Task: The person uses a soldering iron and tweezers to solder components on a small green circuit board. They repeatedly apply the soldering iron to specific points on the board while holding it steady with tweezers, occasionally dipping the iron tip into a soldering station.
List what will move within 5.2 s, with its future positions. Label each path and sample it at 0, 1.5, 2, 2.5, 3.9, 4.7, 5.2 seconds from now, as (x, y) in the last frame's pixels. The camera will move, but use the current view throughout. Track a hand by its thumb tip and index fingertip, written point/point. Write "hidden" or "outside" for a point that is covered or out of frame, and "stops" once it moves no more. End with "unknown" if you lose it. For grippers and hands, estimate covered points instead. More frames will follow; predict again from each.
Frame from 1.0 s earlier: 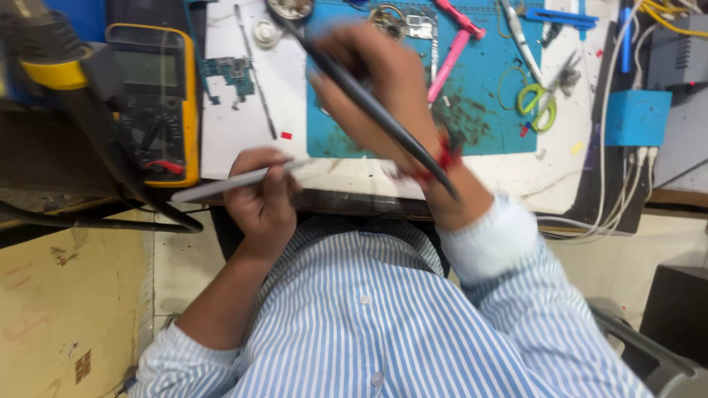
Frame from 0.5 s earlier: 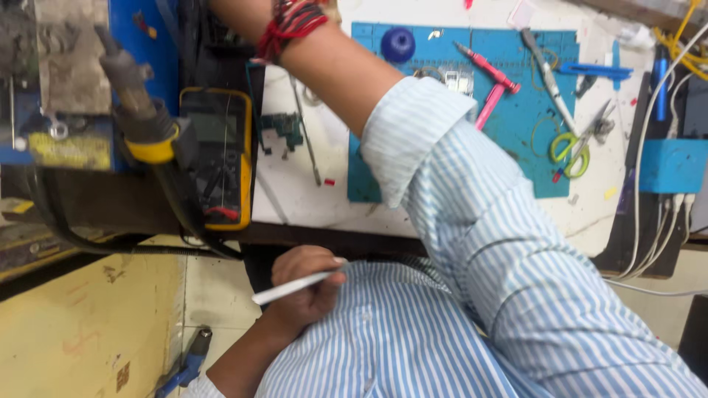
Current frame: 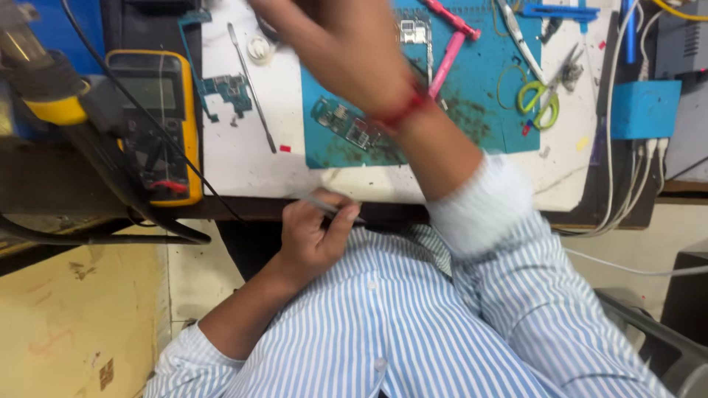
metal tweezers: (330, 208) (431, 187) stops
small green circuit board with metal shields: (347, 123) (358, 154) stops
left hand: (354, 209)/(350, 209) (380, 188)/(363, 147) stops

